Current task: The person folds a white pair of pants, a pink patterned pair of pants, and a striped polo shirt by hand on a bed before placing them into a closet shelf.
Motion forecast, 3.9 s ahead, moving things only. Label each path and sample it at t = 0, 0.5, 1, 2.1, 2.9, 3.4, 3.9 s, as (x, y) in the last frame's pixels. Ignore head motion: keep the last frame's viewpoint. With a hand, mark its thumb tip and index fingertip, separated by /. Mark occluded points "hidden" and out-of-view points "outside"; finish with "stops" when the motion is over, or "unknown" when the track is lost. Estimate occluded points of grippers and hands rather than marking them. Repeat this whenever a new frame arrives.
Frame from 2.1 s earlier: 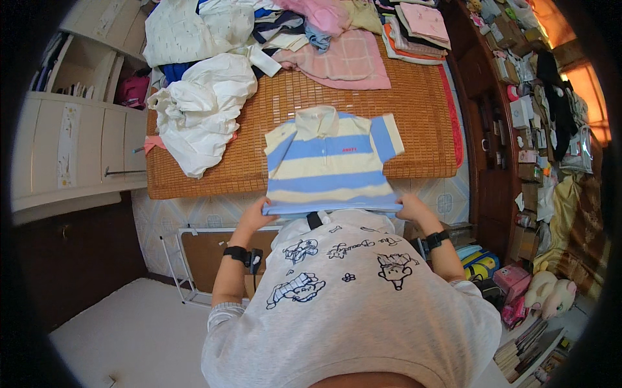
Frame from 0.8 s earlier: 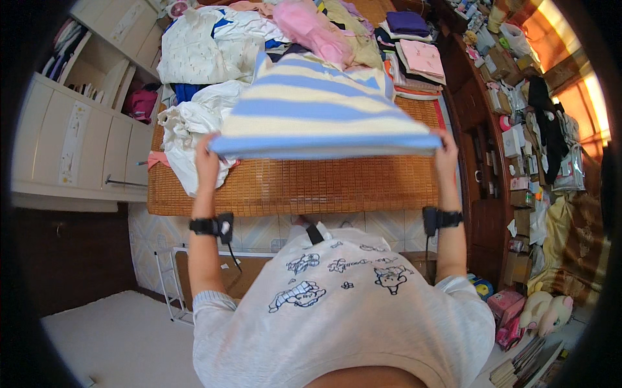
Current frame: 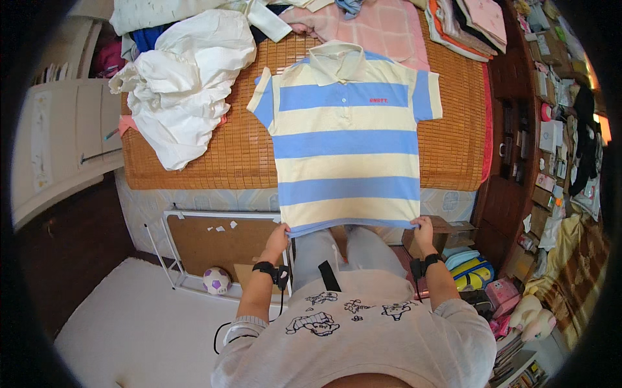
blue and cream striped polo shirt: (346, 141) (344, 140) (341, 134) (336, 129) (349, 138) stops
left hand: (286, 234)/(288, 231) (284, 206)/(282, 196) (261, 127)/(257, 119) (278, 124)/(280, 107) (317, 151)/(316, 132) (317, 155)/(315, 133) (308, 148)/(314, 133)
right hand: (418, 226)/(414, 224) (392, 213)/(390, 205) (286, 125)/(281, 112) (283, 116)/(288, 106) (384, 127)/(385, 119) (426, 120)/(441, 116) (430, 114)/(430, 112)

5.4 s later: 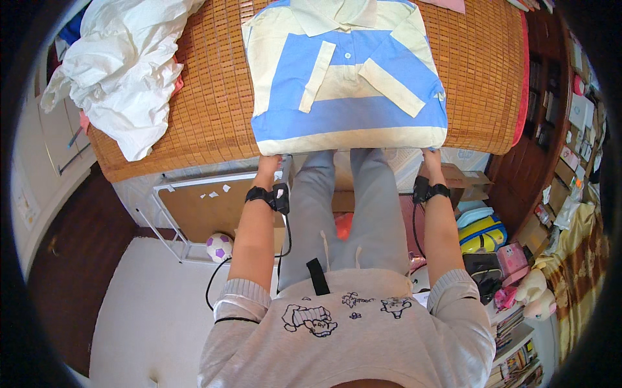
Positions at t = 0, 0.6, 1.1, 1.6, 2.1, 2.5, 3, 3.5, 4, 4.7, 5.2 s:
blue and cream striped polo shirt: (348, 97) (349, 109) (347, 116) (348, 119) (348, 123) (352, 127) (343, 74) (339, 49) (340, 54) (343, 73) (358, 73)
left hand: (282, 154)/(279, 149) (290, 188)/(289, 179) (265, 199)/(273, 199) (254, 194)/(265, 195) (280, 233)/(283, 225) (261, 223)/(253, 203) (170, 79)/(177, 73) (272, 109)/(259, 75) (264, 130)/(243, 114) (277, 174)/(278, 158) (327, 43)/(304, 29)
right hand: (421, 143)/(424, 140) (422, 174)/(425, 162) (440, 192)/(435, 185) (443, 190)/(438, 191) (436, 200)/(435, 199) (452, 199)/(458, 192) (490, 51)/(484, 46) (389, 101)/(399, 73) (390, 106)/(400, 75) (416, 107)/(407, 74) (374, 139)/(382, 140)

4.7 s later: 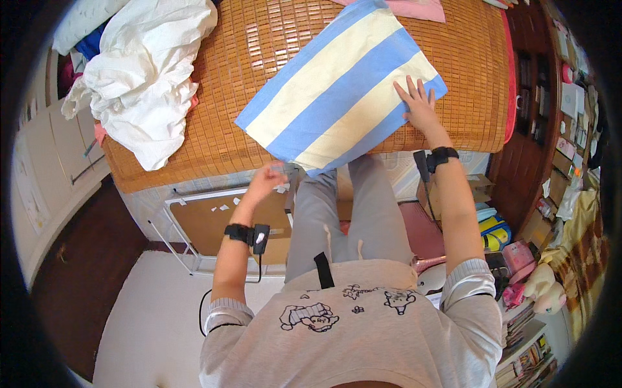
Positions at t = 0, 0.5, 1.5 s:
blue and cream striped polo shirt: (340, 89) (353, 88) (415, 61)
left hand: (285, 182)/(286, 168) (324, 63)/(304, 52) (334, 33)/(335, 8)
right hand: (407, 115)/(396, 85) (371, 147)/(379, 148) (478, 136)/(471, 125)

